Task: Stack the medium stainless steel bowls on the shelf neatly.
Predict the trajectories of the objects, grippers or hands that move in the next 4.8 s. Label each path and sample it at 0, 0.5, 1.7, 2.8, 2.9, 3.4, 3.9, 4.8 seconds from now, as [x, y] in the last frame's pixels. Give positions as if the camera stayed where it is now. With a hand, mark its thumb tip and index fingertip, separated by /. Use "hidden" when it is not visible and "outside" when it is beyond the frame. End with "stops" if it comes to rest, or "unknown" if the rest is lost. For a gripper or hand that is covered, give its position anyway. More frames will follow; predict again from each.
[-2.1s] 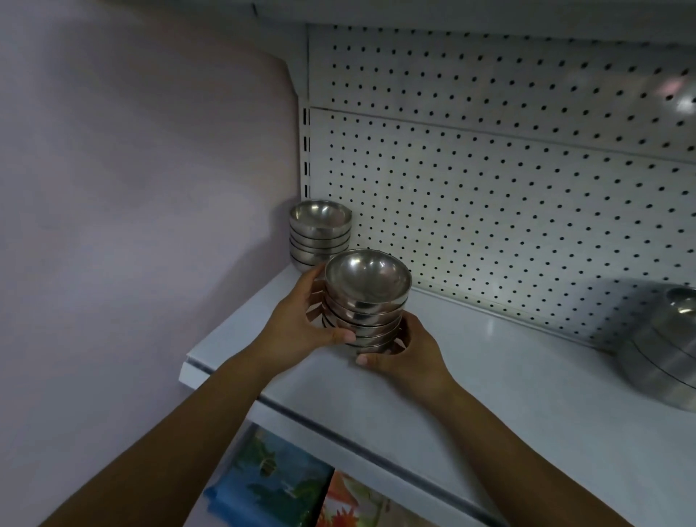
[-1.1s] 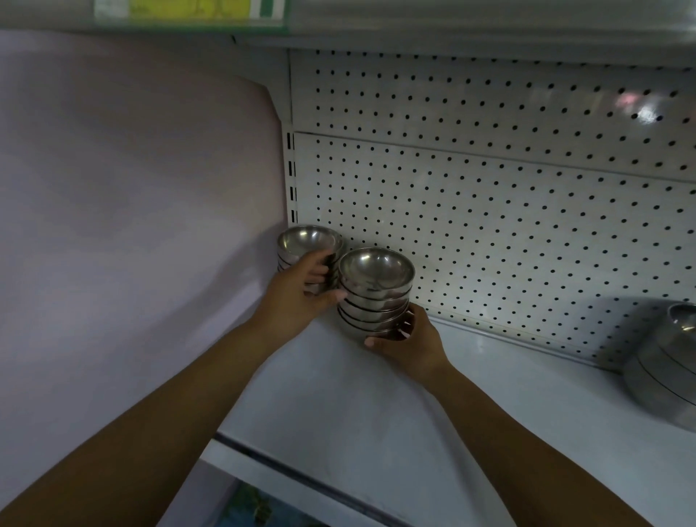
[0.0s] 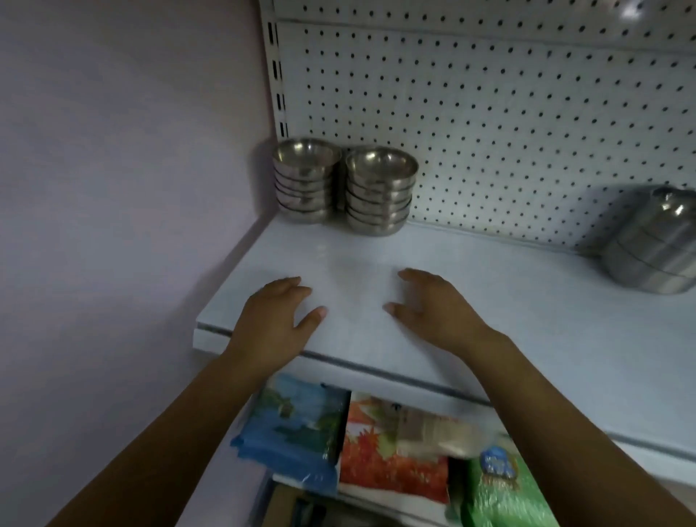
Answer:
left hand: [325, 312]/[308, 294] [327, 440]/[319, 399] unknown
right hand: [388, 305]/[401, 272] [407, 453]/[416, 404] unknown

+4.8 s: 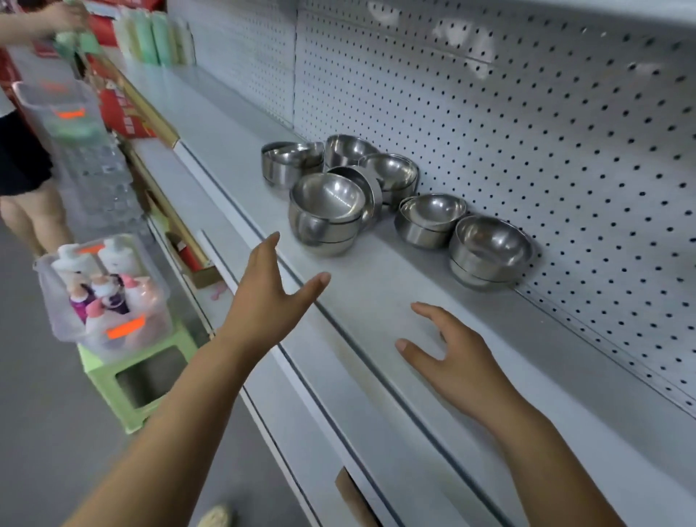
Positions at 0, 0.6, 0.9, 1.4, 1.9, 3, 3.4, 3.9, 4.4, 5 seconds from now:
small steel bowl: [327, 197] [327, 197] [324, 197] [329, 200] [367, 203] [378, 264] [381, 263] [377, 253] [383, 259] [376, 285]
small steel bowl: [437, 210] [437, 210] [437, 210] [437, 210] [437, 210] [437, 210] [433, 212] [439, 218] [446, 200] [412, 272]
left hand: [327, 271]/[277, 225] [312, 224]/[306, 182] [308, 226]/[304, 187] [303, 226]/[303, 187] [312, 237]/[299, 198] [372, 305]/[375, 234] [374, 302]/[368, 227] [374, 296]/[365, 221] [372, 297]/[368, 224] [372, 293]/[379, 243]
right hand: [399, 337]/[410, 298] [364, 221]/[367, 222] [352, 197]/[355, 219] [363, 199]/[360, 217] [403, 221]/[388, 237] [452, 260]/[446, 281] [450, 201]/[458, 209] [446, 203]/[469, 214] [473, 185]/[480, 199] [437, 259]/[440, 267]

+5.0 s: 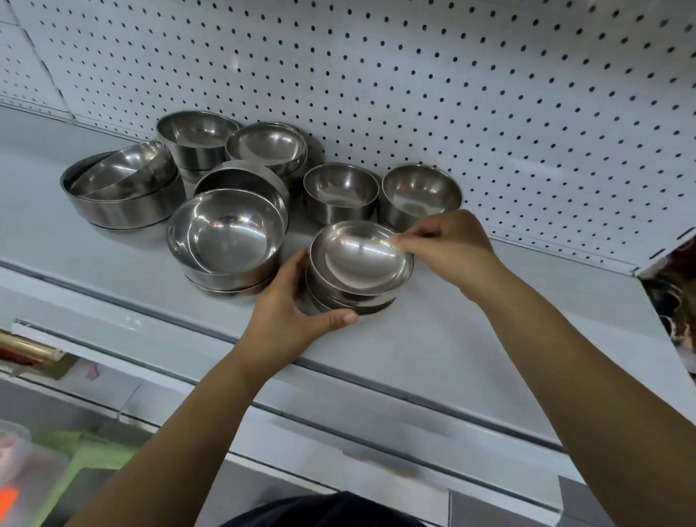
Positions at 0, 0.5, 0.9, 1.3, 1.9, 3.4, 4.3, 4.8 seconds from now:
small steel bowl: [353, 308] [358, 310] [361, 315] [364, 311] [372, 309] [372, 311] [372, 303] [371, 303]
medium steel bowl: [420, 193] [420, 193] [420, 193] [420, 193] [426, 189] [492, 232] stops
small steel bowl: [412, 233] [412, 233] [412, 233] [412, 233] [412, 233] [412, 233] [420, 214] [437, 184]
left hand: [359, 322]/[319, 250] [356, 318]/[325, 257] [356, 315]/[329, 256] [358, 316]/[329, 260] [375, 317]/[334, 258] [375, 317]/[336, 264] [368, 311]/[332, 260] [361, 307]/[332, 259]
right hand: [393, 241]/[401, 249] [398, 251]/[400, 268] [398, 285]/[393, 260] [429, 232]/[455, 202] [433, 211]/[444, 208] [492, 261]/[524, 245] [413, 235]/[422, 243] [433, 216]/[443, 221]

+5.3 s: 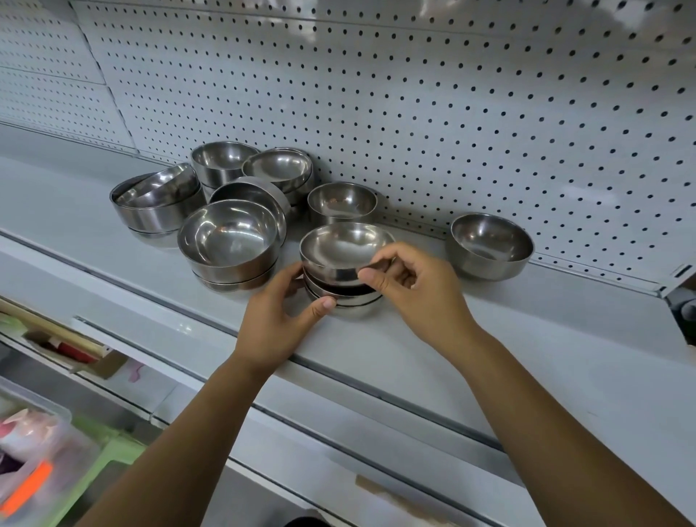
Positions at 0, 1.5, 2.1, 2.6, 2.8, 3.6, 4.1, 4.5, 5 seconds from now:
small steel bowl: [346, 311] [311, 287] [309, 288] [312, 293] [312, 292] [319, 292] [310, 294] [308, 297] [300, 297]
small steel bowl: [346, 297] [316, 280] [317, 278] [321, 285] [319, 284] [324, 282] [314, 284] [312, 285] [304, 287]
small steel bowl: [346, 252] [322, 242] [325, 243] [327, 266] [325, 274] [319, 269] [306, 272] [304, 274] [296, 276]
small steel bowl: [278, 168] [286, 160] [286, 141] [322, 216] [322, 234] [332, 236] [319, 238] [317, 238] [310, 239]
small steel bowl: [159, 187] [159, 187] [159, 187] [159, 187] [159, 187] [159, 187] [175, 180] [164, 170] [276, 177]
left hand: [331, 300]/[315, 263] [305, 182]/[283, 181] [295, 149]/[280, 161] [313, 237]/[303, 228] [309, 251]/[300, 243] [250, 178]/[257, 167] [182, 180]/[166, 188] [176, 178]/[159, 199] [259, 210]/[250, 208]
right hand: [361, 274]/[371, 270] [295, 277]/[375, 240] [301, 281]/[376, 242] [308, 281]/[378, 247] [308, 282]/[378, 248] [289, 286]/[381, 240] [282, 289]/[365, 238] [279, 291]/[362, 241] [274, 290]/[359, 239]

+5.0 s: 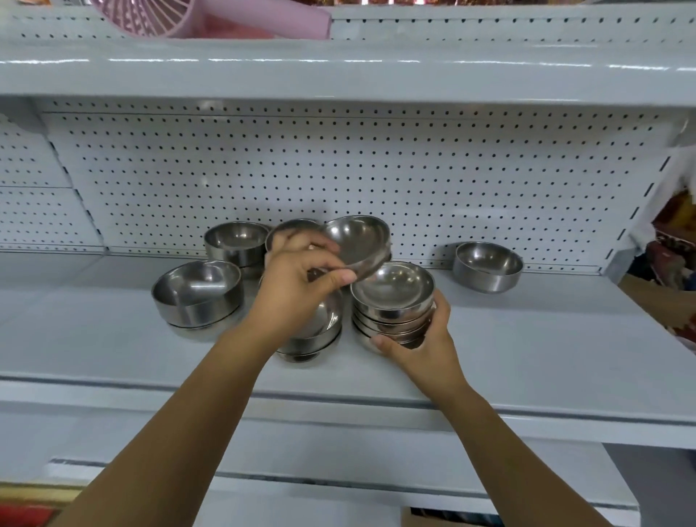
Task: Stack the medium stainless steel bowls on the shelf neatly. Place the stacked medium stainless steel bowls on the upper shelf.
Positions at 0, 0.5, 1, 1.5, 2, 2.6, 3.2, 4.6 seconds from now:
small steel bowl: [389, 343] [386, 348] [387, 344] [398, 341] [550, 376] outside outside hidden
small steel bowl: [390, 334] [387, 337] [388, 335] [400, 332] [558, 366] outside outside hidden
small steel bowl: [391, 325] [389, 327] [391, 325] [402, 323] [565, 356] outside outside hidden
small steel bowl: [393, 290] [392, 312] [393, 310] [404, 308] [576, 339] outside outside hidden
small steel bowl: [355, 246] [398, 273] [395, 274] [407, 269] [598, 289] outside outside hidden
left hand: [354, 276]/[350, 275] [391, 298]/[389, 298] [391, 294]/[384, 252] [402, 305]/[383, 239] [588, 340]/[534, 241] outside outside unknown
right hand: [371, 343]/[420, 282] [415, 310]/[427, 283] [372, 356]/[425, 285] [384, 353]/[434, 284] [532, 384]/[607, 316] outside outside unknown

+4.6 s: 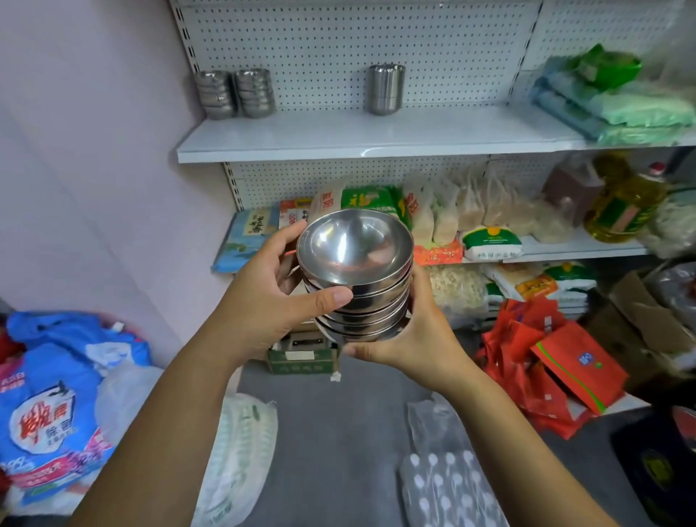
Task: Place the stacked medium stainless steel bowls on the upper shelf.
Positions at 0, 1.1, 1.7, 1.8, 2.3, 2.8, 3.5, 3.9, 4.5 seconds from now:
small steel bowl: [361, 338] [303, 151] [313, 118] [312, 118] [304, 110] [301, 107] [300, 109] [300, 109] hidden
small steel bowl: [361, 328] [302, 142] [312, 111] [311, 112] [303, 103] [300, 102] [298, 102] [298, 102] hidden
small steel bowl: [361, 317] [301, 133] [312, 104] [310, 105] [303, 98] [300, 96] [297, 95] [297, 95] hidden
small steel bowl: [362, 301] [301, 125] [311, 98] [309, 99] [301, 92] [299, 91] [297, 88] [297, 88] hidden
small steel bowl: [355, 251] [299, 99] [307, 81] [305, 82] [297, 76] [294, 75] [294, 76] [294, 76] hidden
left hand: [347, 301]/[313, 222] [283, 109]/[278, 86] [298, 91]/[295, 79] [298, 94]/[295, 82] [287, 100]/[286, 81] [286, 96]/[283, 79] [285, 117]/[273, 106] [249, 169]/[227, 164] [167, 343]/[127, 361]
right hand: [348, 352]/[388, 258] [297, 153]/[317, 116] [309, 124]/[320, 96] [307, 124]/[318, 95] [298, 115]/[307, 92] [294, 112]/[308, 87] [306, 116]/[310, 101] [271, 154]/[265, 139] [186, 302]/[161, 302]

